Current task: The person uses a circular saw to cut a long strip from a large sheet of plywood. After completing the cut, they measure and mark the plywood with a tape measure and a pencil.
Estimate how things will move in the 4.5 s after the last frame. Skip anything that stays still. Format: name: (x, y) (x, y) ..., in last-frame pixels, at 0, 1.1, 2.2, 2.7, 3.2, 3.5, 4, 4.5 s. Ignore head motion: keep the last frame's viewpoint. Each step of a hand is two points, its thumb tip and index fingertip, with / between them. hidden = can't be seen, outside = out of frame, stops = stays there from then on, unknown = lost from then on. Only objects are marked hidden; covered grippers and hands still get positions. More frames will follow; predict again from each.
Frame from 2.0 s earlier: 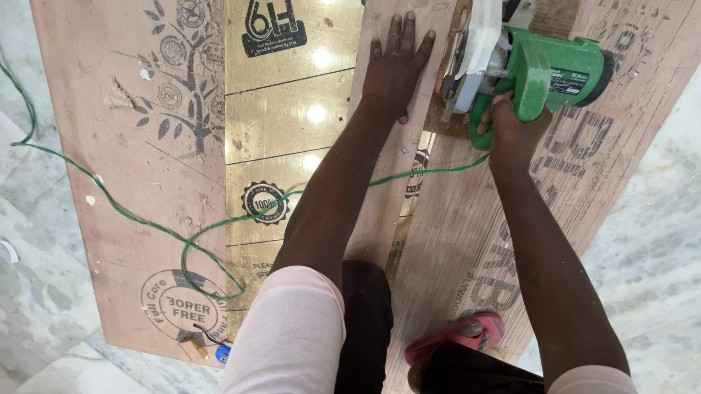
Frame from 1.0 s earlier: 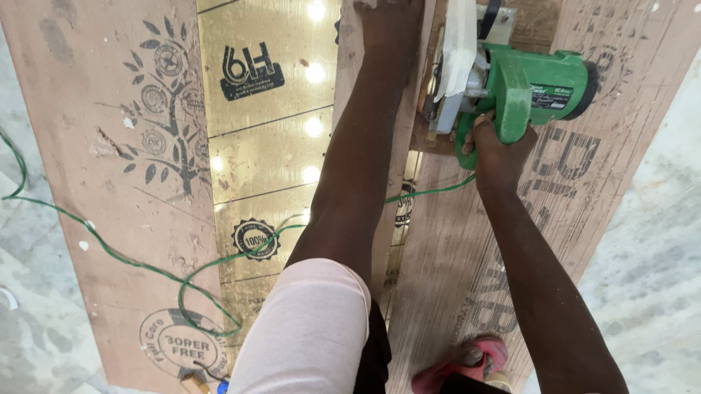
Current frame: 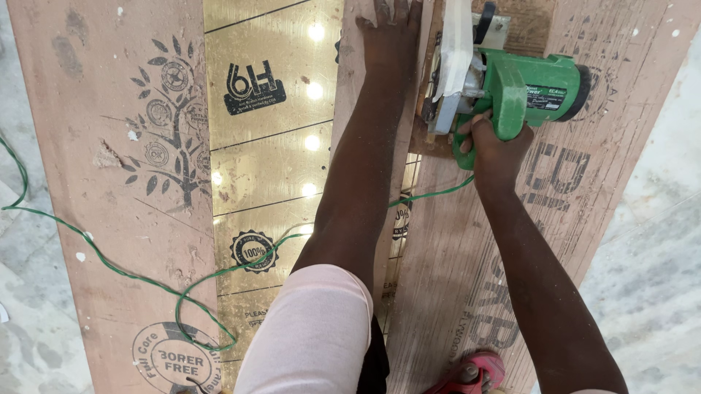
green circular saw: (502, 83) (506, 64) (503, 45) (509, 32) (514, 22) (516, 17) (519, 4) outside
left hand: (404, 39)/outside (403, 41)/outside (407, 39)/outside outside unknown
right hand: (478, 117)/(478, 118) (484, 96)/(482, 100) (490, 73)/(489, 75) (491, 67)/(492, 69) (489, 67)/(489, 69) (491, 64)/(491, 63) (493, 52)/(494, 52) (495, 44)/(498, 41)

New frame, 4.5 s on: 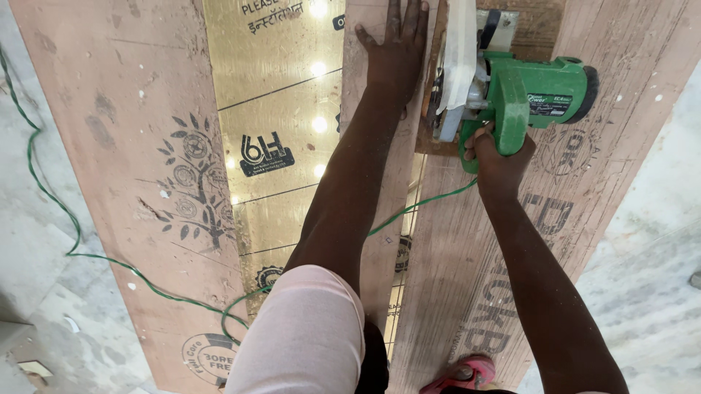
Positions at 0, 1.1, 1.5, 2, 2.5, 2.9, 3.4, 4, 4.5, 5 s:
green circular saw: (506, 88) (498, 75) (503, 68) (506, 61) (510, 54) (513, 44) (515, 39) (519, 27) (522, 17) (520, 13)
green power cord: (223, 312) (223, 312) (223, 312) (223, 312) (223, 312) (134, 269) (217, 153) (142, 61) stops
left hand: (398, 100)/(421, 8) (401, 114)/(420, 6) (401, 114)/(421, 9) (399, 116)/(421, 7) (393, 199)/(405, 187) (361, 198)/(358, 181) (257, 114)/(269, 100) (397, 15)/outside (398, 12)/outside (398, 11)/outside
right hand: (481, 131)/(483, 129) (469, 137)/(475, 129) (470, 129)/(477, 122) (477, 119)/(480, 113) (477, 112)/(482, 105) (477, 103)/(481, 100) (479, 96)/(483, 93) (482, 88)/(486, 83) (484, 83)/(487, 78) (482, 79)/(483, 79)

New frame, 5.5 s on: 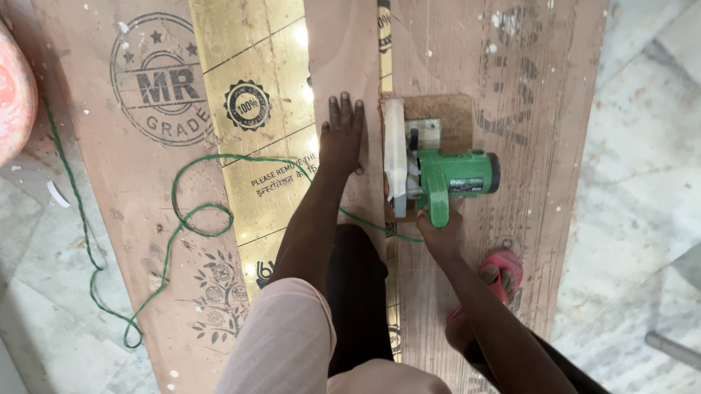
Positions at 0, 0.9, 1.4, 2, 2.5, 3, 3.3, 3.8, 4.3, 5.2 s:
green circular saw: (436, 169) (437, 158) (437, 153) (436, 143) (437, 133) (438, 127) (439, 124) (439, 118) (441, 116) (441, 101)
right hand: (420, 212)/(423, 210) (426, 201)/(427, 199) (423, 195)/(425, 192) (424, 187)/(425, 184) (426, 179)/(427, 174) (426, 172)/(427, 167) (426, 168)/(428, 165) (423, 161)/(428, 160) (424, 163)/(428, 161) (424, 146)/(428, 145)

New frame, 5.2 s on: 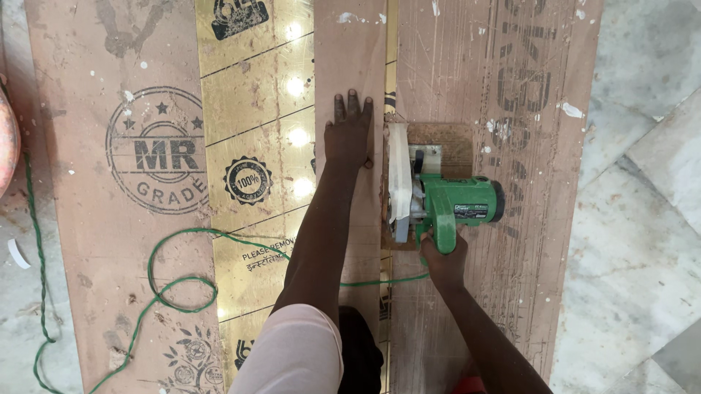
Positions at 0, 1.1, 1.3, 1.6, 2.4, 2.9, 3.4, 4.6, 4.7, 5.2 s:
green circular saw: (440, 196) (442, 180) (444, 175) (443, 171) (444, 157) (445, 149) (445, 143) (443, 125) (443, 122) (444, 113)
right hand: (423, 237)/(427, 235) (427, 221)/(430, 219) (429, 217)/(431, 213) (429, 213)/(430, 209) (430, 199)/(431, 195) (430, 191)/(432, 186) (430, 183)/(432, 179) (430, 162)/(431, 162) (429, 160)/(430, 160) (431, 149)/(432, 150)

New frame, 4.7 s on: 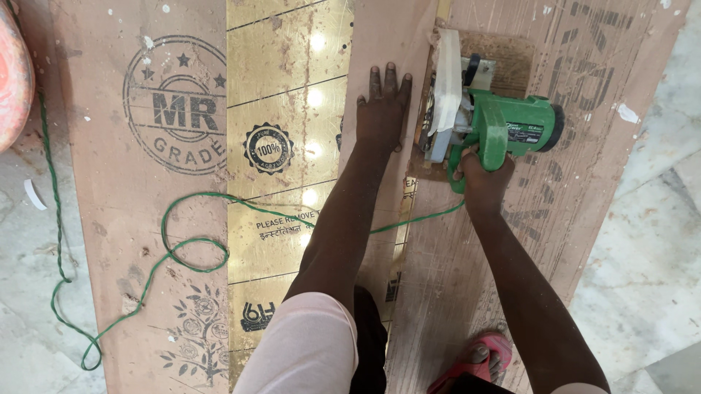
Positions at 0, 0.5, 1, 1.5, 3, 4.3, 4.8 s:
green circular saw: (489, 114) (491, 104) (494, 95) (497, 86) (503, 61) (508, 40) (510, 30)
left hand: (394, 145)/(408, 73) (396, 146)/(409, 73) (397, 146)/(408, 73) (396, 145)/(409, 74) (401, 111)/(406, 71) (416, 22)/outside (419, 24)/outside
right hand: (465, 153)/(467, 153) (469, 142)/(471, 143) (472, 132)/(472, 132) (476, 123)/(476, 123) (483, 93)/(483, 93) (482, 89)/(484, 83) (484, 83)/(485, 77)

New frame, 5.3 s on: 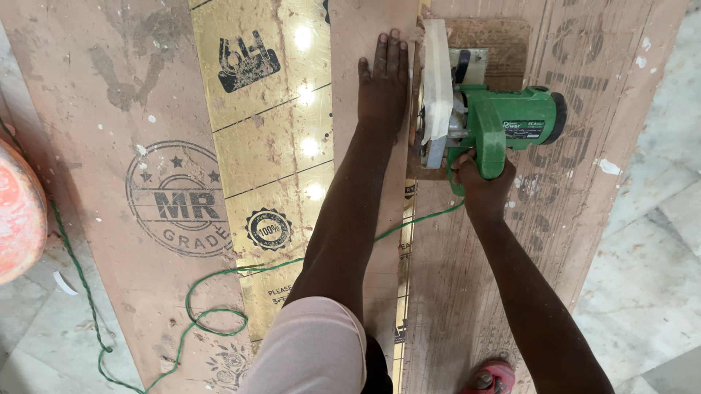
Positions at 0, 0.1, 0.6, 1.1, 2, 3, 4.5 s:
green circular saw: (484, 112) (485, 109) (486, 97) (489, 82) (494, 61) (492, 41) (498, 5)
right hand: (465, 160)/(464, 156) (466, 158)/(465, 154) (467, 147)/(467, 142) (470, 135)/(468, 130) (472, 111)/(472, 107) (468, 98)/(470, 95) (471, 56)/(474, 55)

